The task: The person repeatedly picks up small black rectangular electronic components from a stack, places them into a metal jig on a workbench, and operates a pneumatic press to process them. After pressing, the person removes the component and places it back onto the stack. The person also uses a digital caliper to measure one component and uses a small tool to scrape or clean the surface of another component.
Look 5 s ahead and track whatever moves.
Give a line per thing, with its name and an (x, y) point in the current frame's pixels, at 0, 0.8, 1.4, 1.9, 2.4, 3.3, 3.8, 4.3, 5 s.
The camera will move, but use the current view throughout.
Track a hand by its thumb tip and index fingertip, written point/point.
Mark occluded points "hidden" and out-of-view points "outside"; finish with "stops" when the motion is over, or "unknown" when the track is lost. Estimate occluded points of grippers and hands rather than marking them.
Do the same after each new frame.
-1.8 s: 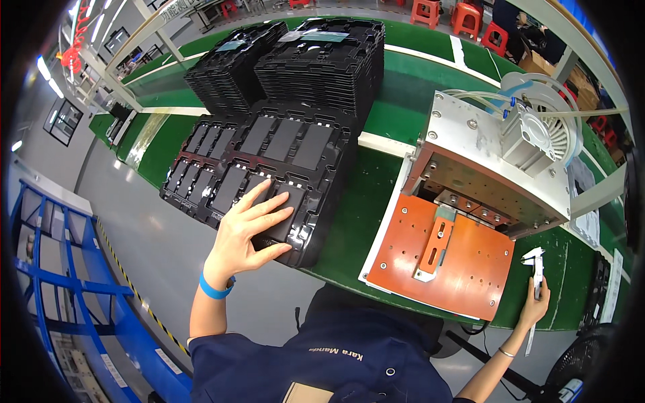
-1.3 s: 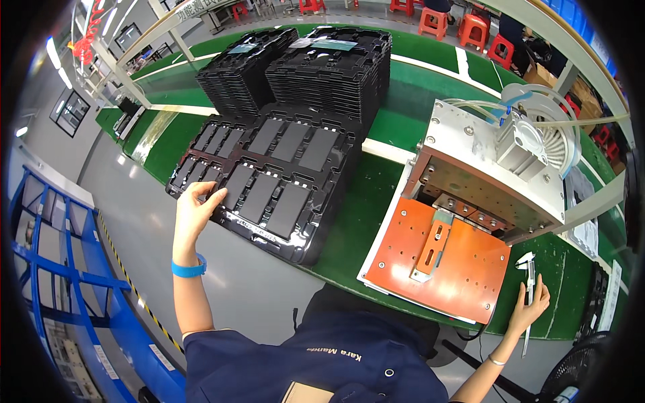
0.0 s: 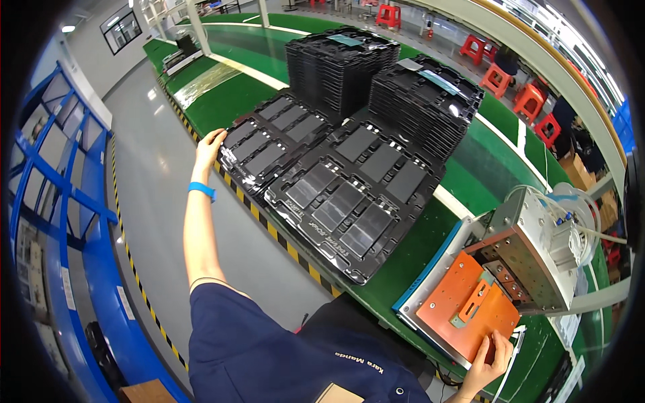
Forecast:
black rectangular battery cell: (405, 181) (405, 181) (396, 184) (404, 181) (477, 323) (463, 325) (466, 316) (471, 308) (477, 307)
black rectangular battery cell: (356, 143) (358, 138) (353, 140) (355, 124) (410, 196) (415, 197) stops
left hand: (224, 133)/(224, 130) (357, 145)/(339, 127) (359, 147)/(333, 132) (358, 122)/(346, 125) (401, 186)/(393, 178) (426, 361)/(453, 334) (427, 356)/(462, 323) (441, 353)/(461, 317) (440, 346)/(463, 318)
right hand: (490, 341)/(497, 333) (425, 192)/(426, 187) (405, 173)/(408, 170) (421, 185)/(424, 180) (477, 338)/(484, 318) (476, 319)/(481, 300) (449, 344)/(467, 328) (458, 334)/(473, 320) (483, 336)/(496, 315)

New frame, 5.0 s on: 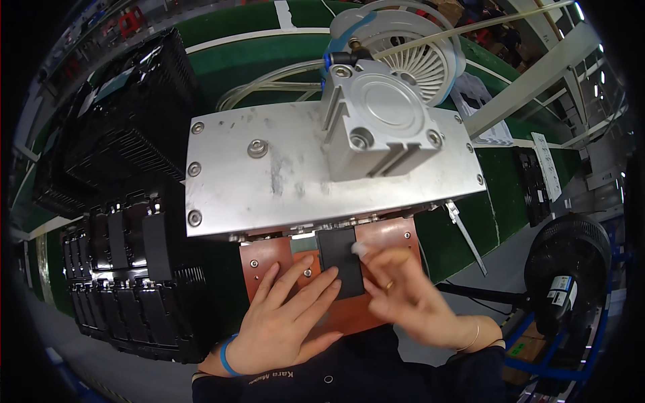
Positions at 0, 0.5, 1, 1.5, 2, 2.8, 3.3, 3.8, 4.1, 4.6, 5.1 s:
black rectangular battery cell: (341, 262) (341, 296) (76, 263) (102, 244) stops
black rectangular battery cell: (156, 246) (156, 246) (156, 246) (173, 260) (359, 282) (345, 291) (344, 289) (339, 257) (341, 262) (338, 276) (339, 268)
left hand: (336, 335)/(333, 289) (335, 323)/(321, 290) (81, 260)/(83, 255) (115, 268)/(88, 218) (104, 286)/(67, 243) (346, 353)/(342, 309) (338, 361)/(336, 309) (347, 345)/(334, 290) (349, 345)/(334, 296) (344, 348)/(337, 298) (342, 343)/(338, 298)
right hand: (371, 304)/(368, 265) (359, 311)/(361, 259) (204, 272)/(158, 252) (198, 258)/(174, 250) (383, 287)/(366, 277) (360, 266)/(341, 253) (353, 317)/(353, 293) (351, 298)/(350, 274) (351, 302)/(350, 278) stops

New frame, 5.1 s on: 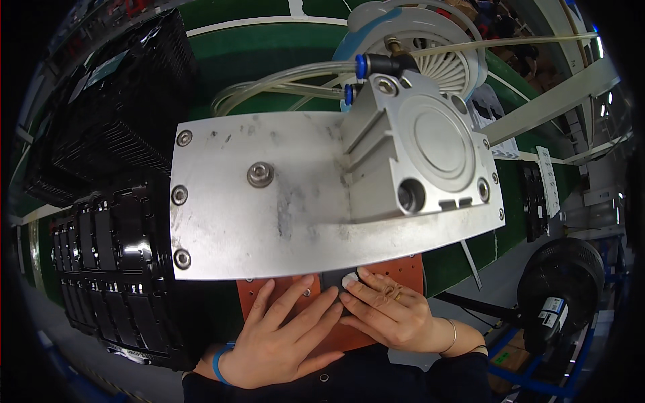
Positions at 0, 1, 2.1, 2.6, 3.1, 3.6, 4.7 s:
black rectangular battery cell: (338, 282) (296, 334) (131, 232) (131, 232) (131, 232) hidden hidden
black rectangular battery cell: (105, 239) (105, 239) (121, 218) (97, 214) (101, 226) (126, 243) (124, 286)
black rectangular battery cell: (122, 320) (122, 320) (122, 320) (124, 325) (126, 331) (375, 316) (368, 341)
left hand: (335, 356)/(335, 311) (298, 354)/(285, 332) (128, 206)/(112, 195) (96, 180)/(92, 206) (93, 192)/(99, 205) (117, 211)/(112, 229) (355, 340)/(363, 315)
right hand: (347, 314)/(348, 296) (316, 342)/(330, 326) (141, 303)/(138, 294) (141, 314)/(136, 307) (149, 337)/(136, 327) (389, 316)/(381, 312) (387, 324)/(402, 320)

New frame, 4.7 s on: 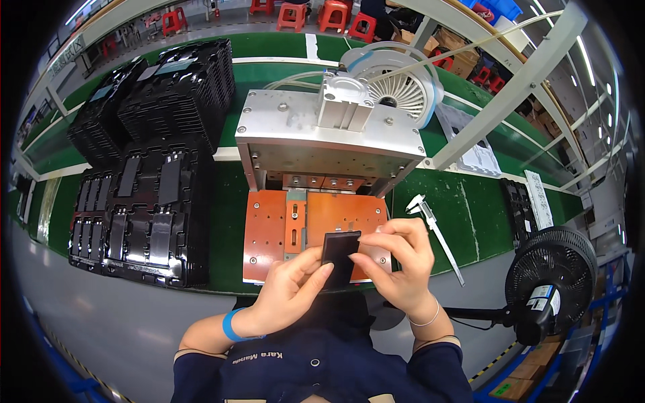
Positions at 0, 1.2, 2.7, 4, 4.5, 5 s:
black rectangular battery cell: (339, 260) (340, 259) (341, 255) (345, 267) (305, 234) (283, 225)
clear plastic film: hidden hidden hidden (344, 267) (317, 282) (315, 272)
left hand: (330, 269)/(338, 251) (329, 268)/(336, 246) (330, 264)/(336, 241) (329, 248)/(351, 258) (290, 211)/(320, 214) (251, 199)/(278, 191)
right hand: (356, 254)/(364, 238) (348, 250)/(357, 239) (345, 249)/(354, 235) (351, 274)/(344, 267) (338, 313)/(327, 309) (350, 289)/(343, 285)

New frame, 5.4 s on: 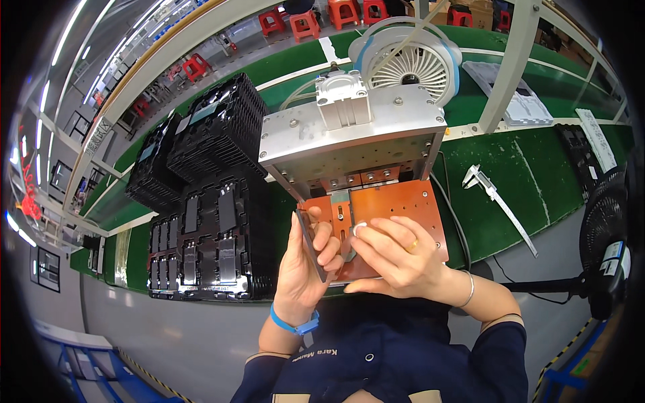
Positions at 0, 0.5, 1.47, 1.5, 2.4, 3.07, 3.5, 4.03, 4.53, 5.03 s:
black rectangular battery cell: (311, 245) (317, 245) (328, 261) (329, 262) (383, 226) (380, 235) (378, 240) stops
clear plastic film: (342, 256) (334, 263) (343, 250) (346, 248) (503, 203) (488, 166) (424, 186) (348, 198) (346, 167) (382, 26)
left hand: (290, 216)/(318, 206) (296, 220)/(326, 207) (317, 237)/(353, 227) (319, 237)/(353, 231) (393, 230)/(358, 184) (403, 221)/(383, 186) (212, 215)/(198, 206) (334, 205)/(340, 163) (346, 225)/(348, 210) (354, 262)/(353, 246)
right hand: (351, 276)/(361, 242) (336, 290)/(345, 267) (370, 247)/(383, 235) (371, 240)/(386, 228) (508, 181)/(512, 179) (504, 172)/(490, 157) (473, 203)/(447, 188) (407, 219)/(364, 198) (383, 179)/(355, 158) (409, 13)/(394, 3)

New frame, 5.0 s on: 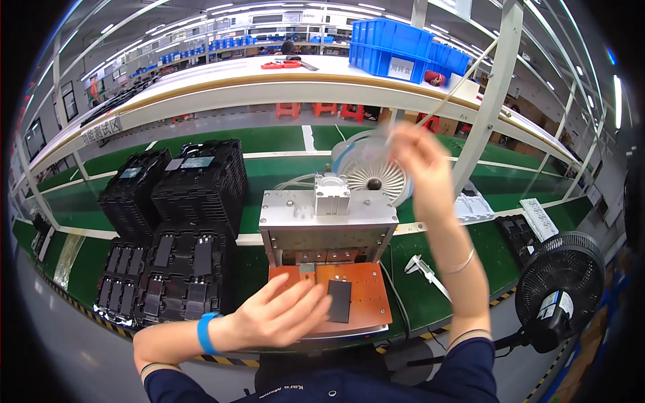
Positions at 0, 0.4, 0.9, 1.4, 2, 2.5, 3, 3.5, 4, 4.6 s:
clear plastic film: (376, 148) (407, 1) hidden hidden hidden hidden hidden hidden hidden hidden
left hand: (321, 315)/(324, 300) (246, 318)/(244, 310) (241, 312)/(240, 303) (183, 253)/(173, 249) (208, 255)/(182, 263) (205, 263)/(178, 266) (189, 245)/(170, 256) (298, 347)/(306, 313) (313, 349)/(326, 308) (313, 346)/(324, 309)
right hand: (396, 144)/(388, 133) outside (396, 16)/(395, 13) unknown

